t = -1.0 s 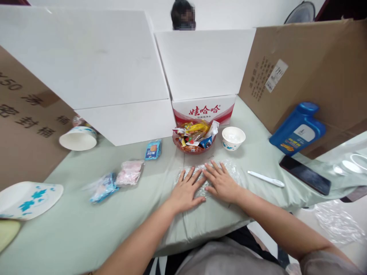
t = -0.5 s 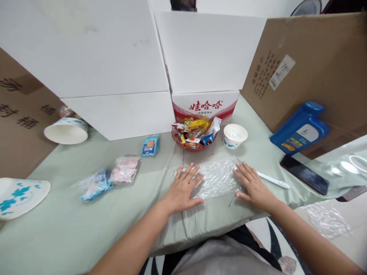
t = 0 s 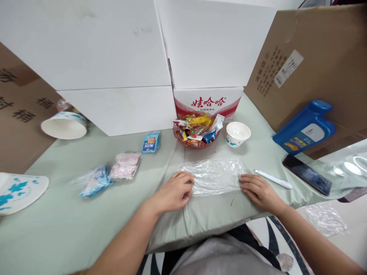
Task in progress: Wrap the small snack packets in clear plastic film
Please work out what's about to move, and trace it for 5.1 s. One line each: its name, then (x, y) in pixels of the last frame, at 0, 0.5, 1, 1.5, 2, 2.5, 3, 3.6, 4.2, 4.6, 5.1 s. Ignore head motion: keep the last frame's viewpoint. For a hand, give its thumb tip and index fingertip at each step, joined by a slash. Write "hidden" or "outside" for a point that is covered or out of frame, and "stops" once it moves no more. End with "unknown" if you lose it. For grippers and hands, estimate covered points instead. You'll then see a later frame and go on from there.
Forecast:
clear plastic film sheet: (213, 177) (210, 172) (208, 171) (210, 172) (221, 195) (217, 184) (214, 181) (216, 177) (212, 174) (210, 170) (211, 168)
left hand: (188, 196)/(188, 198) (182, 169)/(183, 170) (186, 170)/(186, 162) (200, 191)/(201, 171) (210, 205)/(211, 194) (203, 204)/(212, 204) (200, 195)/(210, 191) (204, 203)/(211, 197) (200, 196)/(210, 175) (200, 194)/(210, 183) (201, 191)/(210, 177)
right hand: (246, 189)/(240, 188) (239, 165)/(235, 165) (229, 168)/(227, 159) (228, 191)/(228, 166) (249, 220)/(241, 220) (221, 171)/(216, 169) (213, 167)/(212, 165) (218, 208)/(212, 197) (219, 176)/(213, 175) (211, 164)/(209, 164) (214, 161)/(213, 161)

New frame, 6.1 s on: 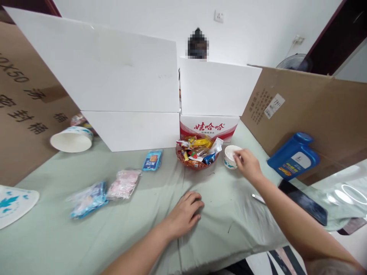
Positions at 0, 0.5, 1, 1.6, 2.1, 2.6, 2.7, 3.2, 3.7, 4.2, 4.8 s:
clear plastic film sheet: (153, 160) (153, 160) (155, 156) (192, 205) (198, 201) (188, 196) (190, 198) (196, 198) (192, 217) (193, 223) (200, 219)
blue snack packets: (153, 160) (153, 160) (156, 156) (192, 205) (198, 202) (197, 202) (197, 202) (198, 203) (195, 204) (200, 212) (190, 154)
white utility knife: (260, 199) (260, 199) (260, 199) (246, 199) (228, 206) (258, 203) stops
left hand: (197, 216)/(205, 207) (192, 202)/(198, 197) (163, 163)/(155, 154) (189, 199)/(192, 188) (197, 203)/(198, 193) (159, 180)/(160, 175) (157, 180)/(158, 177) (184, 198)/(186, 200) (185, 211)/(188, 192) (182, 224)/(186, 190) (182, 224)/(185, 190)
right hand: (232, 159)/(229, 156) (223, 162)/(223, 159) (238, 170)/(237, 166) (244, 196)/(237, 192) (209, 206)/(204, 206) (230, 196)/(226, 188) (213, 217)/(206, 210) (211, 198)/(210, 195) (199, 209)/(198, 201) (205, 218)/(206, 205) (193, 159)/(193, 151)

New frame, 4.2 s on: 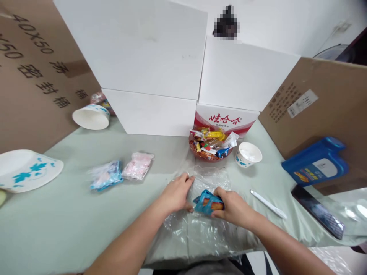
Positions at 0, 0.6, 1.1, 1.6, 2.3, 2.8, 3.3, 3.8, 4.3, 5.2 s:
clear plastic film sheet: (201, 212) (207, 211) (199, 210) (202, 206) (214, 211) (222, 206) (216, 201) (214, 203) (212, 204) (218, 208)
blue snack packets: (209, 203) (202, 146) (208, 146) stops
left hand: (190, 211)/(196, 179) (191, 211)/(195, 180) (191, 188)/(186, 170) (187, 181)/(184, 166) (202, 217)/(201, 207) (191, 234)/(195, 240) (190, 187)/(194, 181) (188, 184)/(189, 180) (183, 181)/(185, 176) (197, 229)/(208, 195)
right hand: (213, 210)/(216, 197) (207, 150)/(207, 142) (222, 207)/(218, 182) (206, 203)/(208, 181) (243, 253)/(229, 212) (256, 227)/(247, 227) (242, 193)/(240, 185) (245, 193)/(244, 183) (243, 197)/(242, 187) (229, 220)/(229, 191)

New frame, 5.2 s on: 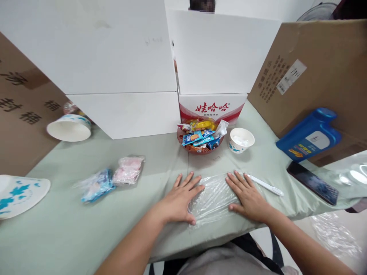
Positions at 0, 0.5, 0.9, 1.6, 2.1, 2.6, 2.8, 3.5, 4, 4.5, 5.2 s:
clear plastic film sheet: (213, 198) (215, 186) (218, 186) (215, 184) (219, 183) (218, 190) (222, 202) (221, 191) (217, 193) (217, 195) (214, 182)
left hand: (197, 220)/(205, 187) (191, 210)/(195, 200) (185, 195)/(187, 197) (187, 179)/(186, 178) (198, 190)/(203, 184) (190, 184)/(196, 178) (199, 191)/(202, 192) (207, 216)/(223, 209) (208, 210)/(215, 195) (211, 207)/(211, 207) (206, 200)/(211, 181)
right hand: (228, 207)/(225, 179) (234, 210)/(227, 181) (249, 204)/(243, 201) (245, 178)/(242, 174) (221, 205)/(217, 181) (246, 228)/(242, 198) (253, 230)/(243, 221) (218, 175)/(215, 171) (214, 174)/(212, 171) (215, 184)/(209, 179) (219, 181)/(214, 181)

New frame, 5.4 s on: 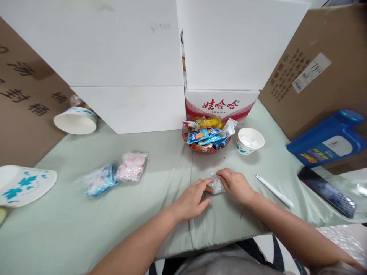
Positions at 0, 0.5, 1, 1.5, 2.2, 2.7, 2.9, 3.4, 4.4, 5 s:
clear plastic film sheet: (132, 167) (132, 167) (132, 167) (132, 167) (132, 167) (132, 167) (133, 161) (209, 181) (212, 186) (221, 178)
pink snack packets: (132, 167) (132, 167) (132, 167) (132, 167) (132, 167) (132, 167) (133, 161) (209, 181) (211, 186) (221, 177)
white utility knife: (275, 191) (275, 191) (275, 191) (275, 191) (275, 191) (275, 191) (271, 190) (266, 191) (271, 197) (271, 197)
left hand: (208, 201)/(215, 182) (209, 198)/(219, 192) (210, 199)/(215, 196) (208, 197)/(215, 191) (206, 196)/(211, 189) (191, 176)/(195, 169) (153, 163)/(144, 153) (204, 192)/(208, 174) (202, 185)/(205, 186) (192, 176)/(194, 178)
right hand: (220, 176)/(217, 176) (219, 173)/(219, 175) (216, 180)/(211, 177) (219, 183)/(215, 176) (237, 139)/(238, 139) (253, 145)/(252, 145) (262, 177)/(261, 172) (260, 186)/(255, 179) (230, 192)/(230, 172) (253, 172)/(249, 171)

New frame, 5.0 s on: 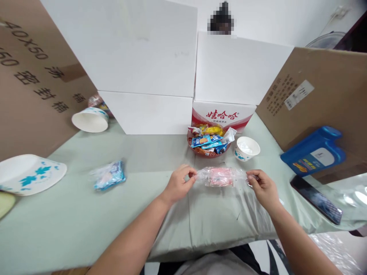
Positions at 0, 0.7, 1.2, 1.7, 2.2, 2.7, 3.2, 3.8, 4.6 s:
clear plastic film sheet: (221, 178) (212, 178) (213, 180) (216, 188) (216, 197) (217, 187) (207, 192) (208, 191) (204, 187)
pink snack packets: (221, 178) (217, 178) (220, 180) (217, 180) (229, 176) (226, 132) stops
left hand: (195, 175)/(197, 177) (202, 182)/(205, 175) (206, 210)/(209, 212) (210, 205)/(211, 175) (211, 213)/(208, 179) (208, 214)/(208, 181) (194, 179)/(195, 171) (199, 239)/(200, 209) (181, 186)/(186, 179)
right hand: (249, 175)/(246, 174) (221, 172)/(216, 164) (235, 183)/(231, 186) (219, 192)/(212, 173) (232, 180)/(229, 169) (222, 140)/(223, 135) (230, 232)/(224, 209) (241, 210)/(237, 212) (228, 179)/(228, 175)

